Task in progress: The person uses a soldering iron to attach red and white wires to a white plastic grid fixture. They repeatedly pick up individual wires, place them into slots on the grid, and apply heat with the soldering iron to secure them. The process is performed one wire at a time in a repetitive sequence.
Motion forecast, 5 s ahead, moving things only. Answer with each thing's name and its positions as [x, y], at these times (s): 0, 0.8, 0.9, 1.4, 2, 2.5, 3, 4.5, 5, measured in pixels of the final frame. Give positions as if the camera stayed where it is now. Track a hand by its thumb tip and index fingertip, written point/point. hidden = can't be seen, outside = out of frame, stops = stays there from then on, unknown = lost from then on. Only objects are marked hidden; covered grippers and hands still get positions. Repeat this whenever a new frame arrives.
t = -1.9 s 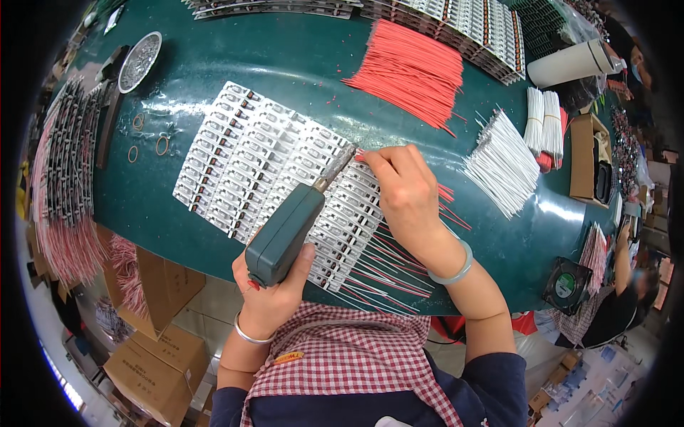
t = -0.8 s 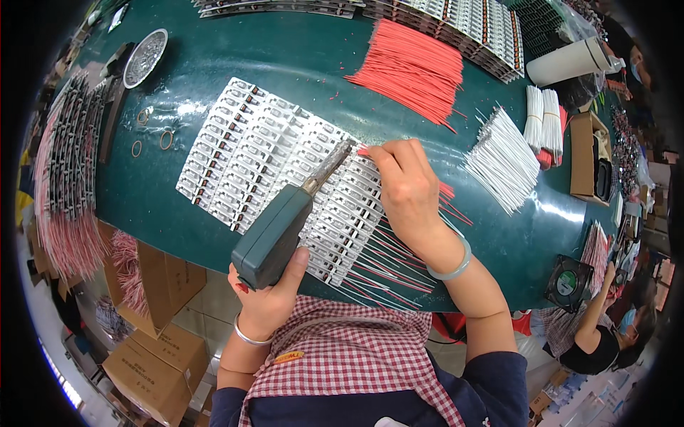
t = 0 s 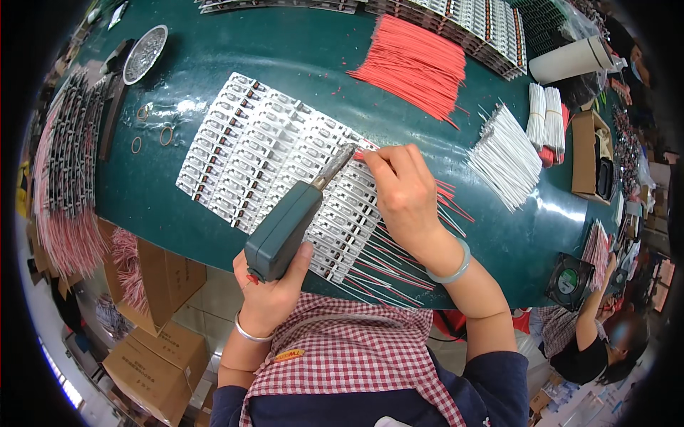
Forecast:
dark green soldering gun: [287, 225] [268, 239] [267, 240] [282, 236] [270, 242] [274, 244] [280, 244] [263, 255] [276, 253]
small bunch of red wires: [360, 156] [360, 156] [359, 161] [354, 164] [353, 164] [349, 173] [348, 173] [346, 180] [343, 182]
left hand: [308, 248]/[298, 234] [294, 258]/[278, 239] [293, 260]/[278, 240] [302, 258]/[291, 243] [294, 263]/[282, 246] [295, 267]/[284, 250] [297, 264]/[287, 250] [288, 274]/[276, 257] [293, 271]/[283, 260]
right hand: [378, 173]/[372, 153] [378, 175]/[372, 154] [376, 180]/[371, 160] [373, 182]/[366, 161] [372, 181]/[366, 163] [367, 189]/[361, 172] [367, 189]/[361, 170] [362, 196]/[356, 181] [360, 196]/[355, 181]

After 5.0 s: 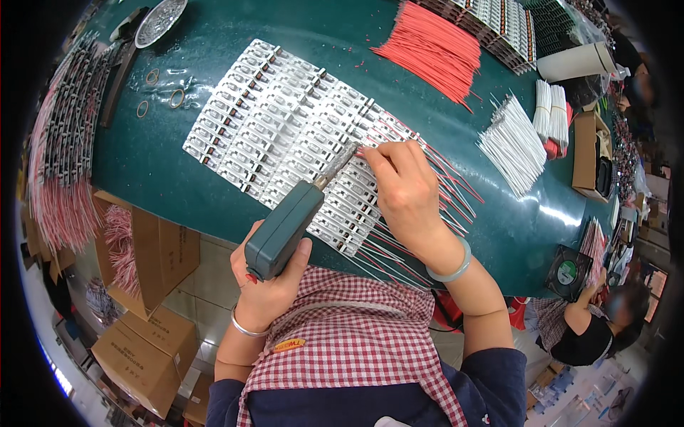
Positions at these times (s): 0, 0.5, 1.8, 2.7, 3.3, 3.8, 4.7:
dark green soldering gun: [287, 222] [272, 230] [271, 239] [278, 243] [261, 250] [268, 253] [263, 258]
small bunch of red wires: [361, 153] [361, 154] [355, 163] [350, 169] [349, 171] [345, 179] [345, 177]
left hand: [305, 242]/[295, 229] [297, 251]/[285, 235] [294, 257]/[284, 244] [293, 260]/[284, 247] [283, 268]/[273, 252] [284, 269]/[276, 255] [282, 274]/[274, 260]
right hand: [377, 168]/[374, 152] [376, 167]/[373, 152] [374, 179]/[368, 160] [366, 187]/[361, 167] [367, 187]/[362, 168] [362, 194]/[358, 178] [361, 196]/[358, 177]

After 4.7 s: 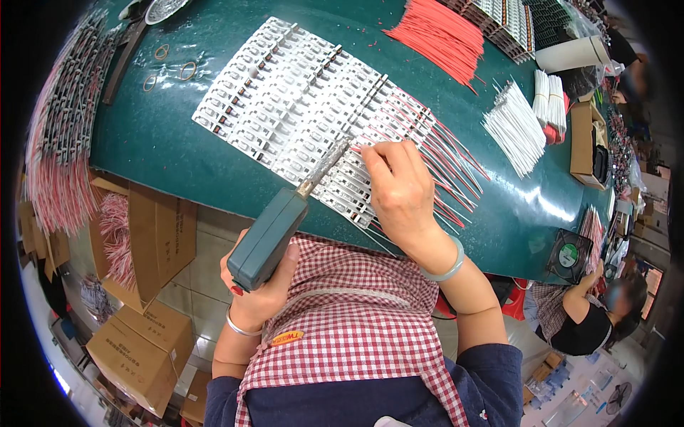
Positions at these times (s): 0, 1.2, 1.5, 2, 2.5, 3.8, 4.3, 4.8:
dark green soldering gun: [271, 232] [278, 235] [280, 236] [265, 243] [273, 244] [109, 40] [126, 134] [150, 188]
small bunch of red wires: [357, 149] [354, 157] [354, 157] [353, 156] [352, 166] hidden hidden hidden
left hand: [292, 248]/[284, 233] [293, 253]/[286, 239] [294, 254]/[287, 242] [287, 260]/[276, 240] [289, 261]/[281, 248] [133, 47]/[126, 62] [166, 144]/[150, 127] [190, 199]/[167, 176]
right hand: [373, 169]/[370, 149] [366, 176]/[364, 161] [365, 178]/[364, 161] [365, 176]/[363, 159] [362, 186]/[359, 169] [353, 224]/[358, 201] [405, 171]/[411, 158] [416, 38]/[415, 36]

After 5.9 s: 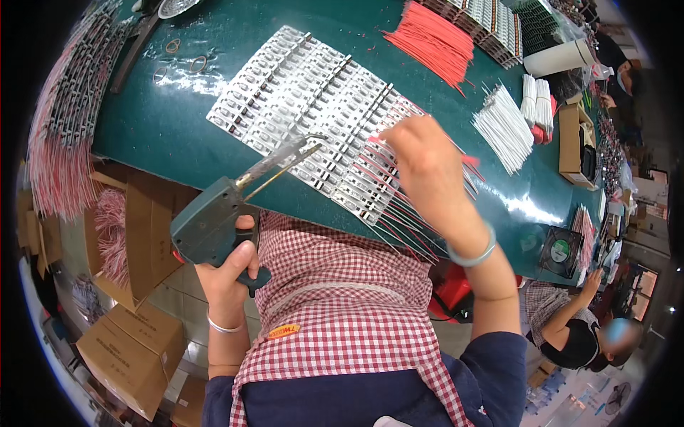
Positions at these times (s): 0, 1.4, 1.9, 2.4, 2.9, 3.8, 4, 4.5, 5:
dark green soldering gun: [212, 219] [270, 254] [269, 254] [269, 252] [259, 261] [272, 255] [268, 257] [259, 262] [263, 261]
small bunch of red wires: [377, 139] [349, 183] [349, 182] [349, 182] [350, 183] [343, 188] [343, 187] [344, 186] [340, 192]
left hand: [243, 245]/[224, 207] [286, 267]/[278, 254] [285, 268]/[278, 253] [286, 265]/[278, 251] [279, 272]/[271, 255] [284, 267]/[278, 256] [282, 268]/[276, 256] [276, 275]/[268, 257] [276, 274]/[270, 259]
right hand: [399, 146]/[388, 138] [368, 198]/[361, 178] [366, 198]/[362, 178] [371, 195]/[361, 178] [367, 199]/[365, 181] [359, 201]/[356, 183] [362, 198]/[355, 185] [361, 199]/[358, 184] [357, 207]/[353, 189]

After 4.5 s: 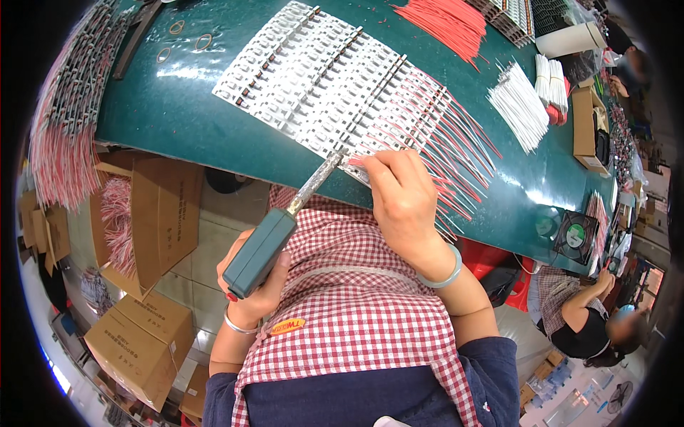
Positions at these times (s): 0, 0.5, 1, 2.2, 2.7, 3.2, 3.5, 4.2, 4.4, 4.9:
dark green soldering gun: [264, 247] [269, 245] [272, 242] [237, 222] [233, 191] [234, 195] [231, 188] [213, 131] [240, 108] [285, 88]
small bunch of red wires: [355, 162] [350, 170] [350, 167] [420, 26] hidden hidden hidden hidden hidden hidden
small bunch of white wires: hidden hidden hidden hidden [508, 111] [513, 108] [500, 88] [411, 54] [465, 82] [455, 79]
left hand: [282, 260]/[274, 241] [283, 258]/[276, 243] [286, 255]/[278, 242] [260, 229]/[247, 209] [266, 209]/[249, 180] [267, 210]/[246, 181] [272, 204]/[246, 172] [258, 155]/[229, 112] [277, 136]/[254, 96] [307, 109]/[294, 99]
right hand: [373, 177]/[370, 160] [369, 185]/[364, 165] [368, 181]/[365, 164] [433, 34]/[429, 27] [507, 119]/[511, 106] [518, 112]/[517, 106] [517, 102]/[512, 92] [432, 63]/[419, 52] [397, 59]/[387, 47] [390, 68]/[381, 48]

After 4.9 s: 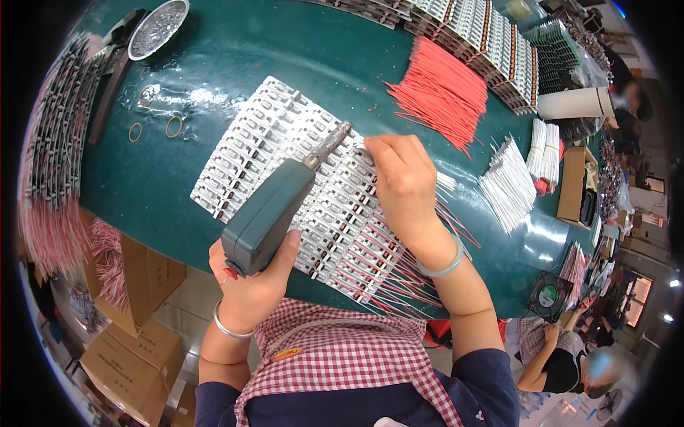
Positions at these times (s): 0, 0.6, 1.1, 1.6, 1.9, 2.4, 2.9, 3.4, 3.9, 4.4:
dark green soldering gun: [273, 209] [267, 213] [261, 218] [254, 218] [258, 218] [275, 217] [271, 218] [281, 217] [266, 224] [261, 231]
small bunch of white wires: [445, 181] [373, 140] [495, 165] [394, 148] [360, 155] [359, 152] [355, 152] [355, 155] [354, 153] [351, 162]
left hand: [296, 235]/[282, 222] [291, 237]/[277, 223] [290, 245]/[272, 222] [279, 242]/[263, 219] [283, 244]/[270, 226] [291, 240]/[280, 223] [292, 241]/[278, 224] [294, 237]/[284, 226] [287, 245]/[275, 224] [285, 250]/[271, 230]
right hand: [379, 161]/[372, 141] [388, 160]/[381, 138] [444, 158]/[442, 155] [418, 161]/[407, 142] [380, 169]/[370, 150] [382, 174]/[372, 146] [378, 171]/[369, 149] [378, 171]/[365, 148] [374, 172]/[370, 151] [374, 180]/[368, 156]

